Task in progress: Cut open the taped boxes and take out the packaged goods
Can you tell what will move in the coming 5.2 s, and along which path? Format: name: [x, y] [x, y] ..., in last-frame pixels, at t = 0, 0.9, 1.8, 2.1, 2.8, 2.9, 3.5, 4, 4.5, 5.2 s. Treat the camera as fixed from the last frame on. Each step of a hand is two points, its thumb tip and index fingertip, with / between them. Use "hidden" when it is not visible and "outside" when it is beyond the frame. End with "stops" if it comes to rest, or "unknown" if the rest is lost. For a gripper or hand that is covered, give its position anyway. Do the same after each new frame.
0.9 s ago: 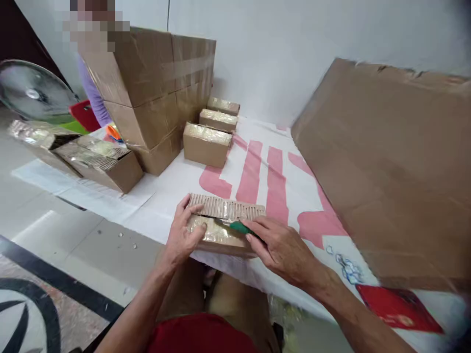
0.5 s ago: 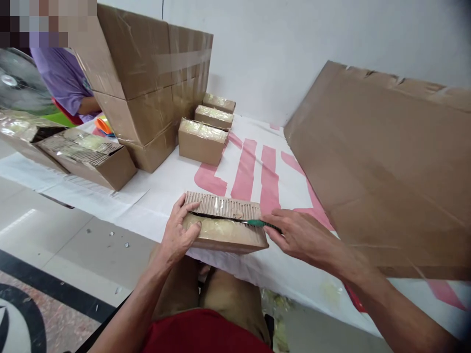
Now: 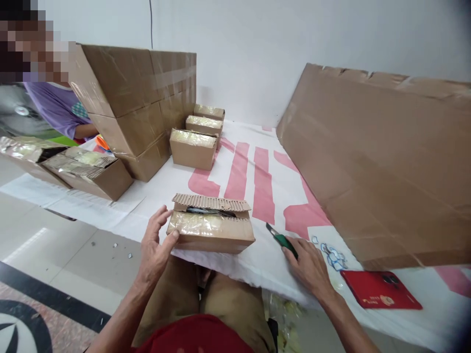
green utility knife: [283, 241] hidden hidden [292, 252] stops
small taped cardboard box: [211, 226] [207, 224] [210, 225] [225, 216] [267, 197] stops
white Super Meal packets: [210, 211] [210, 211] [203, 207] [272, 170] [249, 204] [233, 196] [178, 182] [183, 190] [194, 159] [192, 160]
left hand: [176, 228]/[170, 210] [181, 237]/[179, 223] [192, 234]/[180, 212] [207, 227]/[196, 214] [223, 212]/[213, 182] [213, 205]/[206, 184] [157, 195]/[155, 180] [168, 197]/[168, 192] [181, 166]/[181, 163] [203, 196]/[204, 189]
right hand: [285, 245]/[282, 238] [221, 243]/[216, 239] [221, 205]/[221, 209] [296, 175]/[297, 175] [264, 186]/[266, 194] [254, 176]/[251, 174] [200, 197]/[203, 189] [198, 199]/[200, 197] [202, 169]/[205, 167] [209, 228]/[201, 219]

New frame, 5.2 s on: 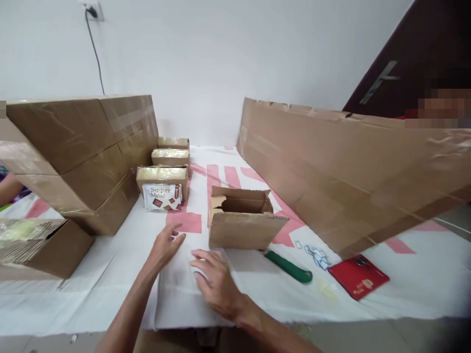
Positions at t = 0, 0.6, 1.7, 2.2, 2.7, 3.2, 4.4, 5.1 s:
green utility knife: [287, 266] [287, 266] [287, 266] [287, 266] [287, 266] [287, 266] [287, 266] [268, 256]
small taped cardboard box: [243, 221] [243, 224] [157, 207] [164, 188] [169, 174] [165, 177] stops
small cardboard box with corrugated flaps: [37, 249] [37, 249] [37, 249] [37, 249] [37, 249] [37, 249] [169, 257] [206, 262]
left hand: [184, 235]/[183, 225] [222, 228]/[212, 212] [152, 223]/[133, 219] [158, 202]/[142, 196] [163, 188]/[144, 184] [173, 261]/[171, 239] [138, 333]/[143, 311] [187, 275]/[179, 256]
right hand: [198, 275]/[187, 268] [265, 224]/[262, 209] unknown

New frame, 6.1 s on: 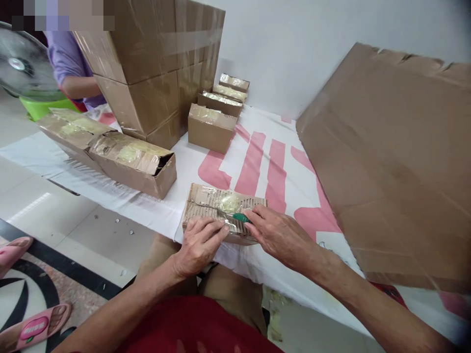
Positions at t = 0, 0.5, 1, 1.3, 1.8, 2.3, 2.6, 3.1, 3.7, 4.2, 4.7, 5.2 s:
green utility knife: [240, 218] [280, 223] [287, 244] [299, 257] stops
small cardboard box with corrugated flaps: [223, 214] [227, 215] [235, 220] [232, 220] [228, 215] [227, 220] [227, 215] [230, 211] [230, 207] [266, 206] [279, 200] [279, 200]
yellow cartoon snack box: hidden hidden hidden hidden hidden [229, 215] [229, 215] [229, 215] [236, 205] [419, 188] [366, 238] hidden
left hand: [219, 233]/[230, 230] [216, 235]/[231, 230] [208, 229]/[213, 222] [208, 225]/[205, 215] [203, 227]/[187, 203] [202, 231]/[198, 234] [203, 227]/[204, 218] [204, 227]/[206, 223] [213, 223]/[200, 199] [247, 204]/[243, 184] [237, 208]/[229, 182] [227, 126]/[216, 110]
right hand: [246, 222]/[246, 223] [290, 228]/[286, 230] [295, 246]/[290, 239] [257, 235]/[248, 230] [238, 225]/[245, 206] [250, 227]/[241, 227] [249, 217]/[247, 219] [249, 216]/[239, 192] [249, 212]/[246, 200] [414, 193]/[405, 168] [348, 201]/[332, 170] [403, 121]/[396, 82]

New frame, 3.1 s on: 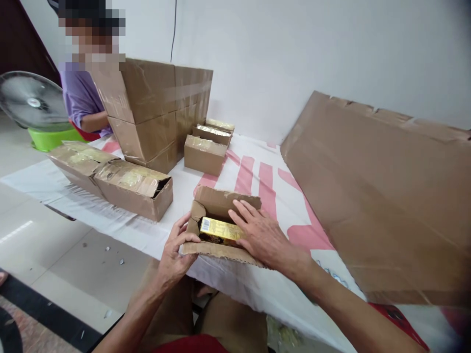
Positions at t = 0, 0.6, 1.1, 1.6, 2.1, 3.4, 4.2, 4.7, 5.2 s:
small cardboard box with corrugated flaps: [223, 229] [223, 226] [257, 224] [268, 218] [268, 218] [268, 218] [265, 214] [260, 218] [197, 174]
yellow cartoon snack box: [221, 231] [226, 222] [335, 200] [302, 234] [289, 147] [203, 163] [208, 158] stops
left hand: [199, 245]/[200, 242] [207, 243]/[195, 219] [239, 223]/[235, 203] [225, 223]/[219, 201] [211, 162]/[205, 148] [204, 169]/[203, 167] [252, 205]/[239, 190] [239, 212]/[232, 204] [198, 194]/[181, 185]
right hand: [241, 234]/[230, 211] [240, 229]/[237, 218] [351, 206]/[347, 187] [304, 213]/[295, 189] [314, 160]/[315, 135] [207, 178]/[215, 167] [306, 195]/[302, 191] [276, 236]/[277, 211] [208, 176]/[215, 165]

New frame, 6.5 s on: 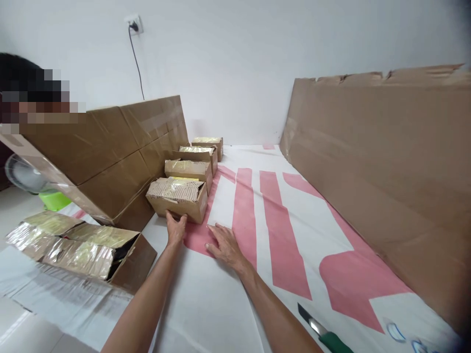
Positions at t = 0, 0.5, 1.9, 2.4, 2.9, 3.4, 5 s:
green utility knife: [328, 337] [328, 337] [328, 337] [327, 330] [293, 337] [213, 301] hidden
small cardboard box with white sticker: [102, 257] [102, 257] [207, 306] [205, 308] [208, 307] [206, 313] [190, 349]
left hand: [185, 213]/[170, 204] [202, 228]/[198, 214] [138, 313]/[144, 285] [140, 297]/[150, 274] [154, 293]/[165, 276] [154, 296]/[167, 275] outside
right hand: [207, 245]/[205, 226] [208, 241]/[206, 228] outside/[253, 294] outside outside [215, 339]/[227, 319] [208, 337]/[210, 328]

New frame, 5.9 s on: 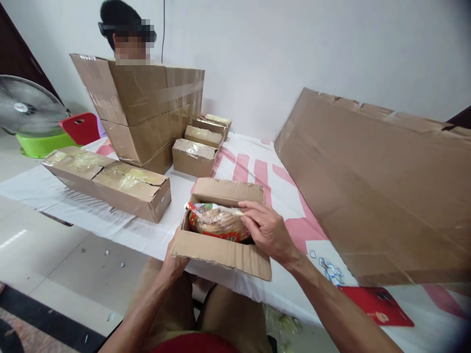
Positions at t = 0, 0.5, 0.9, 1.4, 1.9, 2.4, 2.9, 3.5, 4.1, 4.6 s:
small cardboard box with corrugated flaps: [194, 158] [194, 158] [194, 158] [194, 158] [194, 158] [194, 158] [194, 158] [194, 158] [205, 136] [210, 135]
small cardboard box with white sticker: [222, 233] [227, 234] [242, 217] [258, 212] [275, 207] stops
red and clear rice cracker bag: [217, 222] [228, 224] [318, 173] [283, 216] [227, 187] [231, 161] [193, 169] [193, 170] [202, 152] [204, 150]
right hand: [243, 214]/[237, 219] [252, 218]/[246, 222] [366, 191]/[357, 189] [317, 197]/[307, 201] [266, 209]/[258, 186] [243, 184]/[250, 177] [204, 181]/[206, 176] [206, 217]/[205, 204] [210, 218]/[205, 209] [206, 219]/[201, 212]

